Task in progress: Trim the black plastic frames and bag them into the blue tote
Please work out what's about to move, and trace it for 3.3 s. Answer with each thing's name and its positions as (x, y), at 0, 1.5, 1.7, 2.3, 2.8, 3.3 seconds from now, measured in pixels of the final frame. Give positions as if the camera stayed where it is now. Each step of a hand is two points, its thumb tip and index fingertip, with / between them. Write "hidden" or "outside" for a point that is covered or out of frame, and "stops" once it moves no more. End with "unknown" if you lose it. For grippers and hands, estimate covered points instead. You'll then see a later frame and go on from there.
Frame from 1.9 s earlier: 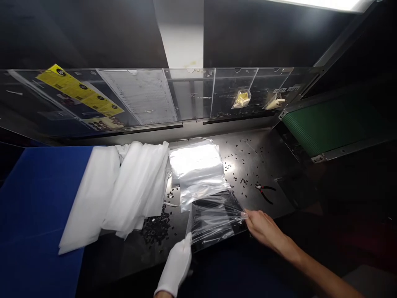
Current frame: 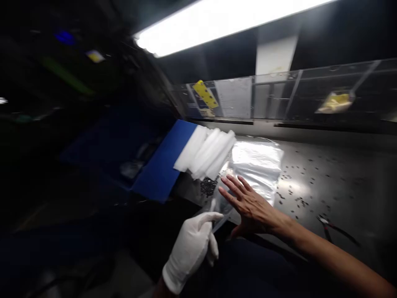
black plastic frame: (228, 214) (98, 210) (93, 204) (86, 193) (66, 186) (93, 159)
clear plastic bag: (226, 207) (99, 207) (94, 201) (87, 191) (66, 186) (94, 163)
left hand: (212, 221)/(221, 218) (79, 219)/(95, 216) (79, 210)/(92, 209) (86, 200)/(94, 199) (52, 187)/(47, 178) (85, 164)/(94, 156)
right hand: (233, 238)/(220, 190) (105, 177)/(118, 172) (101, 172)/(116, 168) (75, 193)/(96, 175) (67, 191)/(74, 177) (95, 160)/(96, 153)

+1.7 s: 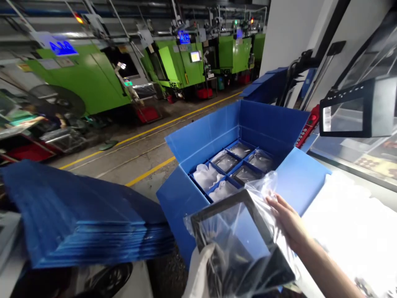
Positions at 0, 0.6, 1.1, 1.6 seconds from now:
black plastic frame: (239, 247) (207, 203) (196, 183) (222, 155)
clear plastic bag: (241, 242) (208, 201) (196, 183) (222, 161)
left hand: (215, 243)/(216, 242) (200, 211)/(199, 208) (179, 175)/(175, 156) (211, 157)/(218, 150)
right hand: (269, 198)/(266, 191) (219, 210)/(229, 184) (207, 197)/(204, 173) (230, 160)/(225, 148)

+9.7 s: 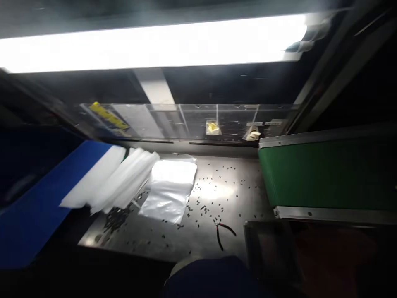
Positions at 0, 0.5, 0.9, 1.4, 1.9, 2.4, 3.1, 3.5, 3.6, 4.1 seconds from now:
black plastic frame: hidden hidden (277, 173) (167, 230) (166, 221) (168, 223) (165, 229) (171, 236) (170, 240) (174, 249)

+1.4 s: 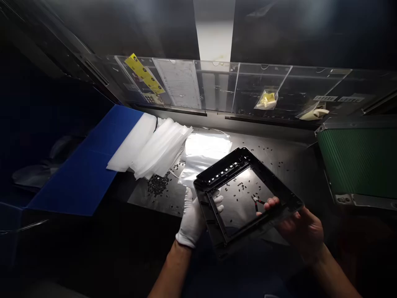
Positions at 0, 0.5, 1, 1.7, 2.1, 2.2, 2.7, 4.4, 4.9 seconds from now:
black plastic frame: (246, 199) (245, 190) (251, 192) (248, 197) (257, 205) (259, 208) (265, 217) (241, 225) (256, 220)
left hand: (190, 188)/(213, 186) (200, 180)/(215, 182) (207, 180)/(218, 182) (199, 184)/(215, 187) (194, 185)/(224, 193) (198, 186)/(231, 200) (211, 191)/(240, 203) unknown
right hand: (297, 201)/(282, 200) (296, 196)/(278, 194) (303, 203)/(281, 198) (300, 201)/(282, 198) (300, 187)/(288, 189) (295, 185)/(286, 187) (289, 182)/(281, 186) (265, 184)/(257, 190) (271, 183)/(261, 188)

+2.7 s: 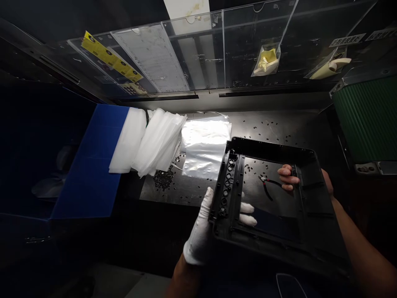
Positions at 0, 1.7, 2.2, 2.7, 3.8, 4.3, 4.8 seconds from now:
black plastic frame: (274, 207) (248, 214) (265, 210) (269, 215) (255, 231) (265, 182) (234, 194)
right hand: (301, 161)/(291, 167) (272, 165)/(263, 174) (279, 164)/(268, 172) (284, 163)/(270, 171) (275, 171)/(259, 188) (317, 185)/(282, 170) (244, 225)/(239, 191)

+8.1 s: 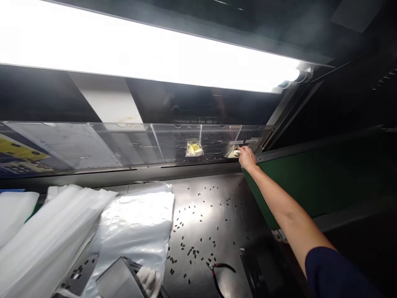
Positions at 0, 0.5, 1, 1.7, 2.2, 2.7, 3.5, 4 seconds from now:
black plastic frame: hidden (139, 293) outside outside outside outside outside outside
right hand: (237, 154)/(239, 149) (237, 152)/(239, 149) (244, 162)/(242, 154) outside outside outside outside outside

